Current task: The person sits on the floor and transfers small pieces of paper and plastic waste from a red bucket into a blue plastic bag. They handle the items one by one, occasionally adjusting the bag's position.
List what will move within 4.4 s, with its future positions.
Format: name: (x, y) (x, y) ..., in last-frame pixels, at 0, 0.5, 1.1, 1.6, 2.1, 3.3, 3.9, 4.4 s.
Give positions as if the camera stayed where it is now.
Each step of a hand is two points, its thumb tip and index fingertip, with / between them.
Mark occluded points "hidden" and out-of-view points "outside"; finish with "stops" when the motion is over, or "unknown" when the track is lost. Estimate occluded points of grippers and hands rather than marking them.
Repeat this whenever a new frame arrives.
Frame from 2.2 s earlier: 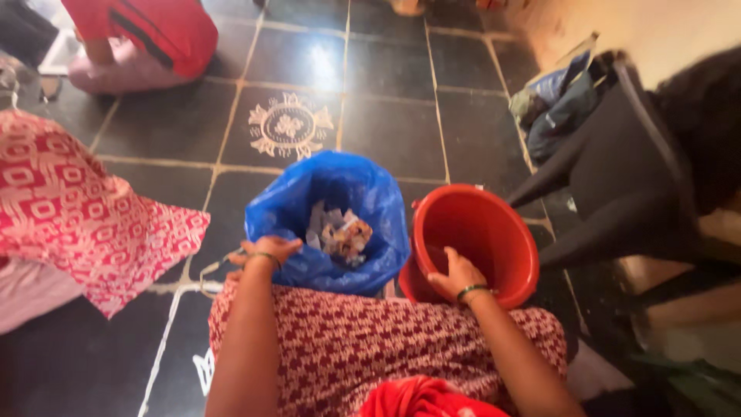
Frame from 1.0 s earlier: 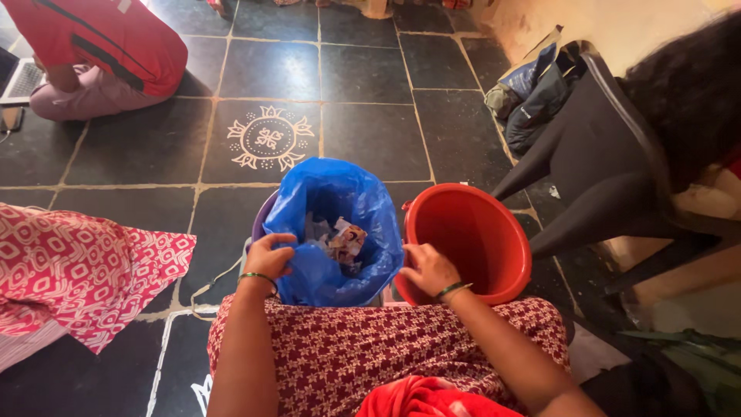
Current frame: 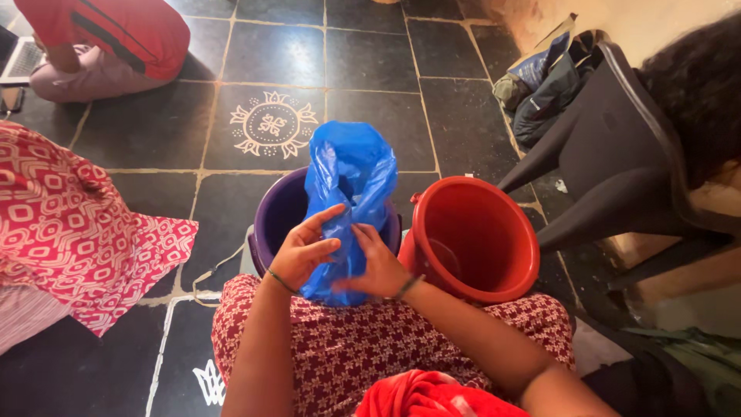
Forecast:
blue plastic bag: (347, 208) (364, 179) (443, 258) (463, 246) (461, 229) (492, 235) (487, 225) (488, 222)
left hand: (330, 237)/(335, 206) (224, 216)/(223, 213) (312, 238)/(336, 237) (305, 241)/(312, 239) (298, 238)/(302, 237) (303, 246)/(301, 242) (393, 219)/(374, 206) (396, 179)/(382, 156)
right hand: (344, 275)/(353, 227) (431, 167)/(434, 151) (541, 236)/(549, 236) (519, 256)/(535, 235) (465, 239)/(461, 225) (488, 246)/(487, 233) (524, 217)/(521, 201) (563, 201)/(569, 185)

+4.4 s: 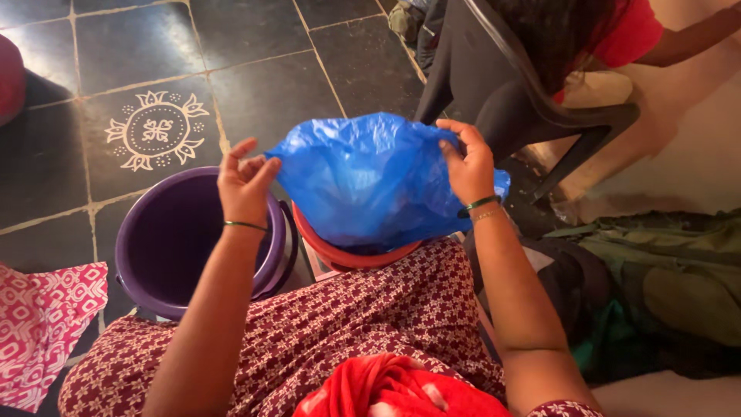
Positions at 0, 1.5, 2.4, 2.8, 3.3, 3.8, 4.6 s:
blue plastic bag: (376, 182) (362, 162) (365, 137) (378, 184) (359, 232) (362, 217) (241, 229)
left hand: (274, 163)/(255, 143) (251, 129)/(211, 90) (186, 111)/(152, 91) (202, 213)/(207, 208) (252, 254)/(223, 230) (264, 235)/(263, 222) (104, 258)/(144, 263)
right hand: (439, 142)/(440, 124) (453, 129)/(453, 117) (522, 86)/(527, 70) (346, 233)/(336, 222) (414, 208)/(446, 168) (427, 186)/(419, 162) (201, 237)/(196, 180)

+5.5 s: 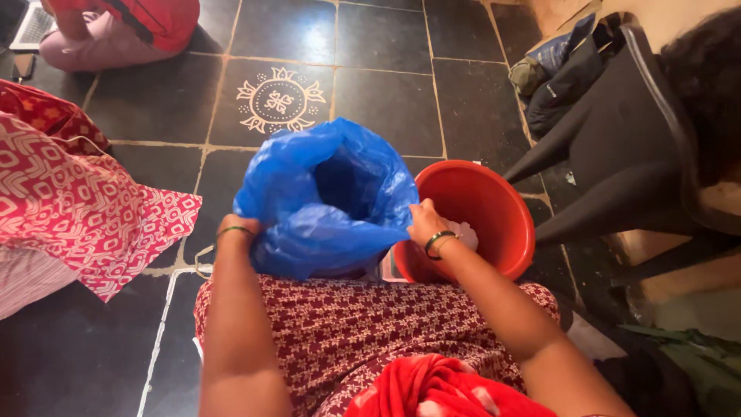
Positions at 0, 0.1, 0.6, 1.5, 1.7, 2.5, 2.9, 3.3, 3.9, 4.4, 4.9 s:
blue plastic bag: (324, 199) (324, 202) (323, 201) (318, 205) (319, 209) (288, 201) stops
thin white plastic bag: (463, 235) (463, 235) (463, 235) (463, 235) (463, 235) (463, 235) (445, 226) (367, 145) (303, 195) stops
left hand: (267, 225)/(252, 225) (260, 238)/(240, 238) (332, 261)/(332, 257) (305, 242)/(296, 213) (300, 242)/(290, 227) (425, 290)/(435, 271) (437, 293)/(444, 280) (450, 305)/(459, 295) (437, 303)/(446, 281) (433, 300)/(444, 279) (441, 302)/(452, 285)
right hand: (409, 225)/(411, 208) (407, 232)/(412, 211) (430, 270)/(442, 246) (429, 275)/(440, 258) (433, 280)/(444, 266) (444, 271)/(444, 257) (452, 223)/(462, 211) (350, 222)/(349, 200) (449, 230)/(452, 217) (439, 240)/(431, 228) (406, 196)/(408, 167)

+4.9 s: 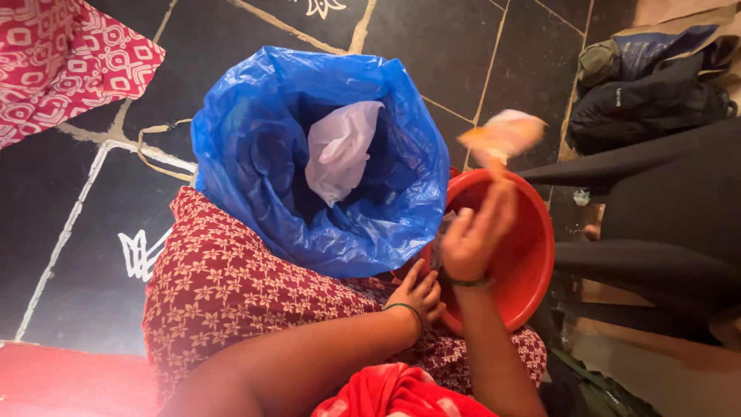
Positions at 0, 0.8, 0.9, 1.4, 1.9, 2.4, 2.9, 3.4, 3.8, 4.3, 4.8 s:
crumpled orange printed wrapper: (501, 139) (352, 165) stops
white paper scrap: hidden hidden hidden hidden (456, 225) (427, 168) (345, 151) stops
left hand: (426, 321)/(443, 305) (414, 326)/(436, 301) (414, 328)/(436, 301) (412, 325)/(437, 300) (413, 321)/(437, 300) (419, 324)/(440, 305) (420, 322)/(438, 302) (406, 325)/(437, 302) stops
right hand: (466, 212)/(497, 186) (424, 258)/(418, 232) (415, 257)/(412, 242) (432, 253)/(425, 243) (484, 239)/(474, 226) (472, 209)/(454, 193) (456, 224)/(454, 210) (422, 243)/(415, 227) (423, 244)/(419, 230) (441, 242)/(451, 230) (419, 269)/(420, 265)

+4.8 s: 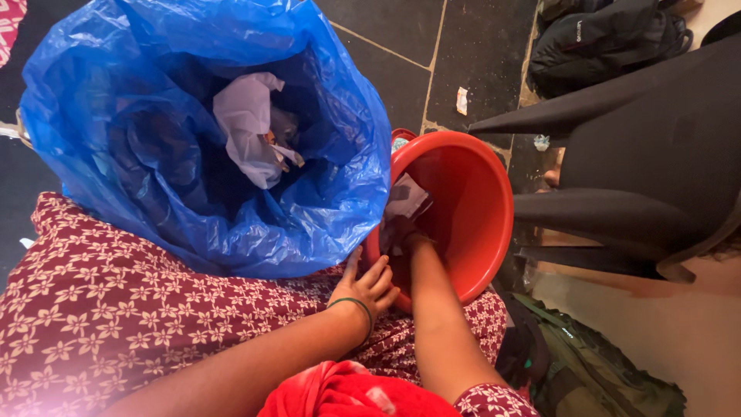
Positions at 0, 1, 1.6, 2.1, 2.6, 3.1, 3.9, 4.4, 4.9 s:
crumpled white tissue: hidden (330, 142) (283, 160) stops
small crumpled paper ball: hidden hidden hidden hidden (448, 180) (237, 153) stops
right hand: (386, 245)/(387, 240) (332, 185)/(326, 146) (408, 195)/(410, 192) (387, 223)/(380, 219) (450, 210)/(450, 197) (387, 212)/(381, 189) (395, 242)/(388, 224) (415, 224)/(414, 222) (415, 208)/(414, 191)

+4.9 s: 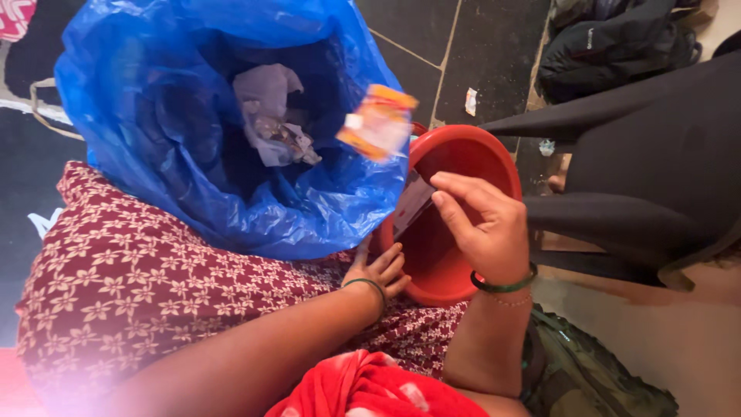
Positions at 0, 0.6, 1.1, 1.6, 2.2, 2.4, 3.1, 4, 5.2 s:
orange and white packet: (377, 122) (248, 140) (248, 140) (248, 140) (248, 140) (248, 140) hidden hidden hidden
clear plastic strip: hidden hidden hidden hidden (470, 193) (362, 153) (285, 114) (285, 114) hidden
translucent plastic piece: hidden hidden hidden hidden hidden hidden hidden (433, 191) (292, 124)
right hand: (443, 191)/(443, 175) (405, 213)/(408, 205) (395, 218)/(391, 203) (392, 227)/(388, 218) (513, 225)/(520, 210) (418, 200)/(428, 180) (390, 201)/(396, 199) (448, 186)/(452, 177) (438, 153)/(434, 146)

